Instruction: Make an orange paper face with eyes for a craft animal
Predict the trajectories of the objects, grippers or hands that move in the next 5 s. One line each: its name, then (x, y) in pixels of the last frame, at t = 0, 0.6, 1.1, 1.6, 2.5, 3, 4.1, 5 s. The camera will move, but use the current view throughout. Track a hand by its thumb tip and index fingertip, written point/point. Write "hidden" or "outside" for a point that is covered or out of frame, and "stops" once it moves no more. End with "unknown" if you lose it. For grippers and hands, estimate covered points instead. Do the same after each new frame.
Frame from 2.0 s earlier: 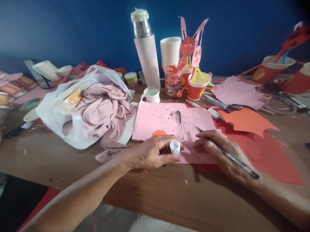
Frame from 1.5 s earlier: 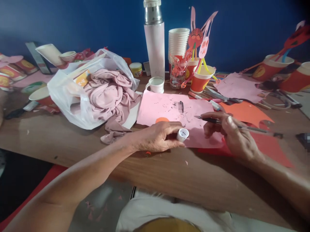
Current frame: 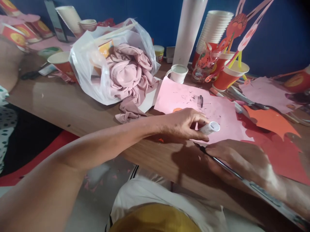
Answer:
black pen: (245, 182) (228, 173) (224, 175) (228, 176) (247, 152) (245, 133) (213, 101) (199, 97)
left hand: (211, 142)/(201, 137) (208, 139)/(199, 138) (207, 140)/(202, 140) (206, 138)/(202, 139) (208, 139)/(202, 139) (207, 140)/(206, 140) (209, 140)/(201, 138) (207, 140)/(197, 138)
right hand: (211, 149)/(208, 155) (202, 149)/(199, 150) (203, 150)/(199, 154) (203, 151)/(201, 153) (211, 141)/(213, 142) (210, 134)/(213, 138) (196, 120)/(203, 124) (190, 115)/(205, 119)

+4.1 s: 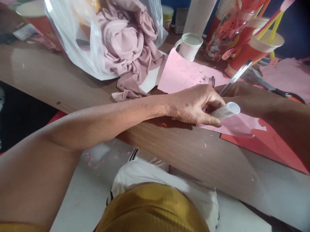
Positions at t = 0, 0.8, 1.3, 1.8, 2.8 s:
white glue stick: (225, 112) (225, 112) (224, 112) (223, 111) (224, 106)
black pen: (233, 80) (215, 75) (215, 74) (214, 74) (287, 108)
left hand: (222, 126)/(212, 124) (220, 126)/(209, 124) (219, 125)/(207, 123) (220, 124)/(212, 123) (235, 118)/(228, 112)
right hand: (207, 104)/(215, 109) (200, 98)/(217, 103) unknown

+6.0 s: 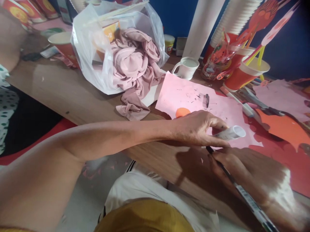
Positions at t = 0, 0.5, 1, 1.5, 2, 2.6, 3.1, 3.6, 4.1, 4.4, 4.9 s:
black pen: (237, 187) (247, 189) (255, 191) (265, 170) (271, 156) (272, 135) (273, 126) (259, 114) (248, 108) (242, 105) (228, 101)
left hand: (234, 149)/(220, 146) (235, 150)/(219, 143) (236, 148)/(217, 143) (234, 147)/(223, 146) (234, 149)/(226, 146) (229, 145)/(228, 143) (231, 148)/(223, 145) (231, 148)/(231, 145) (230, 149)/(223, 147) stops

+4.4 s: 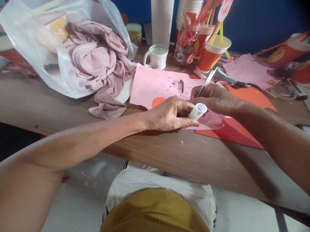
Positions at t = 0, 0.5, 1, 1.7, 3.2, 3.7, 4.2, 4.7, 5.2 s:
white glue stick: (197, 113) (196, 113) (196, 112) (195, 112) (195, 112) (181, 89) (177, 84) (173, 78) (164, 66)
black pen: (206, 84) (194, 83) (188, 81) (212, 85) (227, 106) (250, 96) (257, 97) (242, 113) (236, 103)
left hand: (199, 125)/(192, 125) (198, 125)/(193, 124) (198, 124)/(193, 123) (199, 124)/(198, 122) (197, 123)/(198, 121) (191, 93)/(189, 95) (184, 86)/(185, 87) (181, 74)/(178, 79) (171, 64)/(164, 68)
right hand: (189, 104)/(196, 106) (182, 105)/(186, 108) (179, 104)/(186, 111) (189, 108)/(199, 109) (202, 115)/(208, 119) (234, 95)/(236, 98) (236, 94)/(227, 94) (227, 103)/(218, 100) (230, 99)/(226, 95)

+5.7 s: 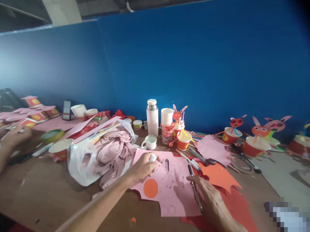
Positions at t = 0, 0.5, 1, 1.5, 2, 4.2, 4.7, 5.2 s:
white glue stick: (153, 159) (168, 156) (157, 168) (160, 173) (166, 179) (203, 175) (216, 166) (227, 158)
black pen: (195, 186) (197, 187) (184, 181) (183, 181) (186, 185) (211, 177) (220, 171) (229, 166)
black pen cap: (167, 165) (170, 157) (165, 160) (169, 164) (173, 171) (205, 159) (212, 155) (218, 151)
left hand: (157, 165)/(158, 163) (173, 159)/(167, 159) (169, 159)/(165, 163) (173, 162)/(167, 166) (179, 168)/(172, 172) unknown
right hand: (197, 190)/(188, 179) (202, 194)/(190, 183) (192, 192)/(188, 187) (190, 192)/(186, 191) (191, 193)/(187, 192) (199, 181)/(200, 188) unknown

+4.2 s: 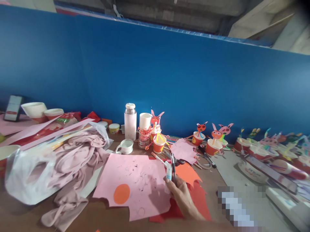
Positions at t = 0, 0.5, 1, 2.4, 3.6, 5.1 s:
white glue stick: (169, 172) (180, 163) (189, 155) (197, 168) stops
black pen: (174, 173) (183, 167) (190, 162) (192, 172) stops
black pen cap: (172, 158) (178, 154) (184, 151) (184, 159) stops
pink paper sheet with ink marks: (136, 184) (136, 184) (136, 184) (136, 184) (136, 184) (129, 195)
orange paper circle: (122, 194) (122, 194) (122, 194) (122, 194) (122, 194) (128, 190)

